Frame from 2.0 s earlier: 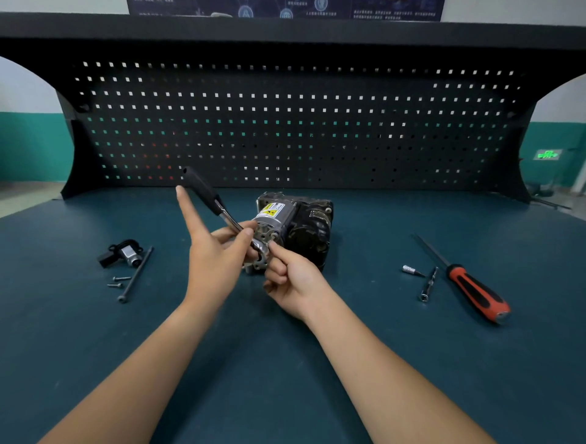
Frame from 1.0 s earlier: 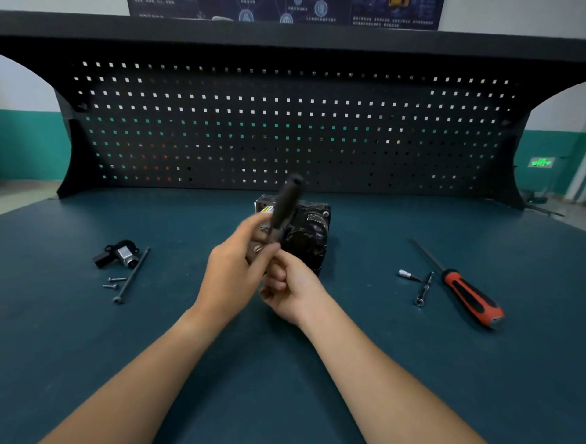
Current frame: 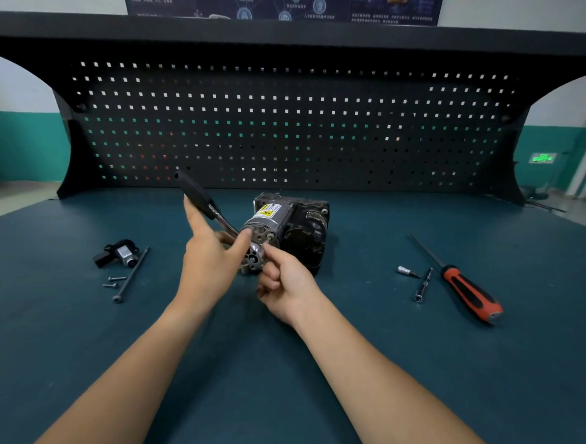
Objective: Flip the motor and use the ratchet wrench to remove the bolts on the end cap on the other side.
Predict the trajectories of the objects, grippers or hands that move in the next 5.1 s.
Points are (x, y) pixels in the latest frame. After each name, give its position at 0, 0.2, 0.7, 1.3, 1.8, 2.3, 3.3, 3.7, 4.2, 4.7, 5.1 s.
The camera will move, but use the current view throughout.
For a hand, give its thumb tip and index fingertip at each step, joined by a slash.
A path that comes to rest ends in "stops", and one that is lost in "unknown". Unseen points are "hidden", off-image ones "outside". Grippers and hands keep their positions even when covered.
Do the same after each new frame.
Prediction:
ratchet wrench with black handle: (220, 218) (267, 224) (247, 217) (274, 226) (212, 227) (249, 215) (217, 216) (223, 215) (263, 219) (244, 214) (222, 214)
left hand: (248, 230)/(188, 189) (276, 243)/(260, 177) (269, 239)/(229, 172) (277, 243)/(264, 182) (234, 227)/(184, 212) (257, 232)/(219, 178) (247, 229)/(213, 190) (244, 229)/(205, 200) (269, 236)/(255, 187) (263, 235)/(255, 198) (244, 225)/(230, 220)

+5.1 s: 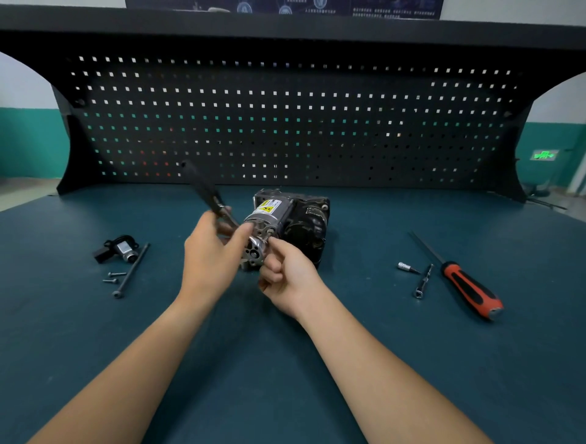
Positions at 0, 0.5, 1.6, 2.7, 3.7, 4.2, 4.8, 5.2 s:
ratchet wrench with black handle: (222, 210) (266, 217) (262, 217) (211, 223) (211, 219) (179, 199) (41, 233) (14, 252)
long steel bolt: hidden hidden hidden hidden hidden (261, 238) (245, 254) (166, 293)
left hand: (244, 221)/(230, 215) (268, 232)/(262, 209) (269, 234)/(266, 212) (233, 221)/(235, 227) (234, 221)/(238, 234) (187, 198)/(194, 212) (59, 225)/(48, 228) (32, 240)/(20, 245)
right hand: (266, 242)/(270, 251) (264, 244)/(269, 251) (264, 248)/(274, 255) (264, 242)/(272, 253) (270, 236)/(265, 246) (256, 233)/(252, 238) (208, 273)/(200, 280) (139, 319)/(130, 338)

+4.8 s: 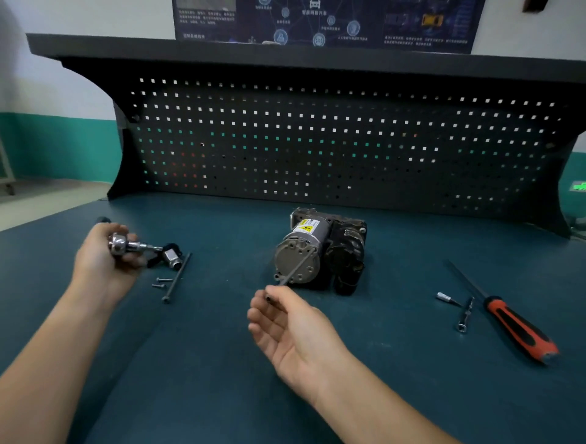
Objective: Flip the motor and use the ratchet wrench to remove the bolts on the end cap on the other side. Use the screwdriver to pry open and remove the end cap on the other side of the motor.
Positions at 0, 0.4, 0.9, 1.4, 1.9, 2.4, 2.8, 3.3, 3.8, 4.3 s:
ratchet wrench with black handle: (114, 238) (94, 254) (114, 261) (257, 256) (392, 306) stops
long steel bolt: (293, 272) (220, 303) (189, 273) (183, 273) stops
left hand: (125, 232)/(119, 234) (105, 244)/(96, 248) (125, 246)/(116, 253) (266, 278)/(253, 276) (309, 253)/(289, 229) (320, 283)/(292, 228) (320, 280)/(296, 232) (313, 269)/(289, 234) (313, 271)/(286, 237) (312, 271)/(284, 236)
right hand: (260, 288)/(256, 295) (197, 327)/(192, 345) (174, 290)/(175, 302) (284, 275)/(279, 273) (429, 282)/(420, 280) (329, 275)/(333, 231) (329, 269)/(331, 232) (324, 280)/(330, 245) (323, 274)/(329, 239) (322, 272)/(328, 234)

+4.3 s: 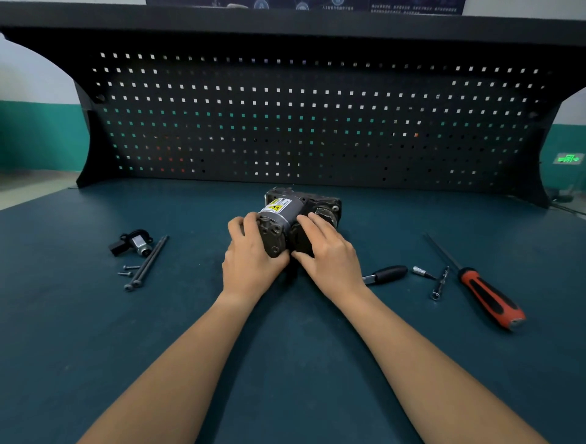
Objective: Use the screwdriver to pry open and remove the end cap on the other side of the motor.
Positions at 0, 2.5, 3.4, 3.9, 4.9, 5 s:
silver and black motor assembly: (297, 226) (284, 223) (285, 221) (280, 218) (282, 227) (282, 227)
red and black screwdriver: (473, 281) (171, 156) (196, 182) (233, 201) (237, 164) (238, 163)
left hand: (285, 251)/(256, 217) (112, 94)/(116, 104) (169, 146)/(158, 153) (219, 172)/(218, 175) (229, 126)/(209, 110) (230, 126)/(209, 112)
right hand: (295, 251)/(301, 213) (290, 231)/(304, 205) (295, 227)/(302, 211) (298, 227)/(296, 209) (309, 212)/(299, 211) (309, 211)/(299, 212)

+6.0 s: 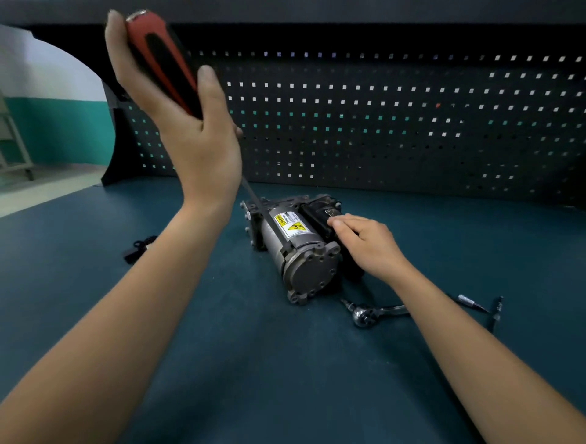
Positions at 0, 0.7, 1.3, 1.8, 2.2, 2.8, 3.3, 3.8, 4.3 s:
ratchet wrench with black handle: (403, 310) (403, 310) (403, 310) (403, 310) (403, 310) (403, 310) (446, 298) stops
silver and black motor assembly: (302, 243) (307, 243) (308, 243) (308, 243) (319, 242) (304, 243) (302, 250) (308, 239) (328, 247)
red and black screwdriver: (212, 128) (234, 138) (201, 149) (203, 152) (169, 116) (237, 292) (289, 386) (279, 378) (279, 378)
left hand: (208, 65)/(128, 42) (234, 83)/(221, 75) (192, 91)/(170, 95) (200, 104)/(169, 106) (137, 64)/(122, 72) (304, 328)/(291, 292) (331, 400)/(350, 362) (299, 274)/(244, 233) (288, 269)/(276, 233)
right hand: (335, 220)/(323, 221) (316, 214)/(332, 226) (318, 218)/(326, 230) (314, 217)/(326, 223) (333, 222)/(339, 227) (311, 249)/(321, 222) (381, 295)/(381, 268) (292, 257)/(303, 239) (284, 296)/(294, 246)

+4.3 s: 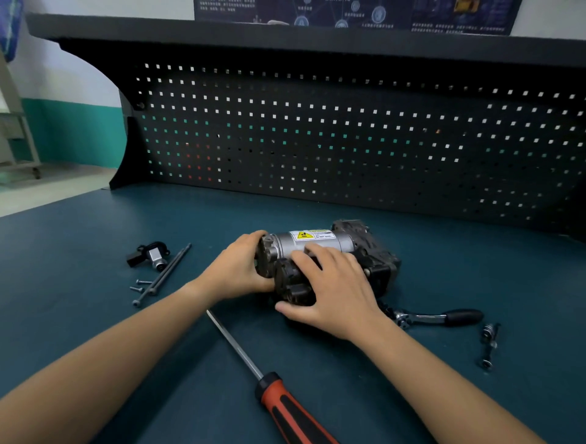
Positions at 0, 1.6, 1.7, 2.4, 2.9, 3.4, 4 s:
silver and black motor assembly: (325, 262) (315, 253) (316, 255) (323, 264) (323, 264) (312, 255) (298, 258)
red and black screwdriver: (271, 389) (252, 359) (228, 336) (181, 141) (207, 140) (223, 140) (112, 213)
left hand: (285, 280)/(276, 245) (281, 304)/(243, 331) (280, 321)/(248, 331) (176, 68)/(170, 99) (211, 72)/(200, 103) (231, 78)/(220, 103) (90, 145)/(88, 172)
right hand: (280, 307)/(293, 259) (285, 286)/(298, 236) (284, 287)/(298, 236) (310, 323)/(317, 269) (308, 322)/(315, 270) (267, 284)/(289, 233) (292, 291)/(283, 244)

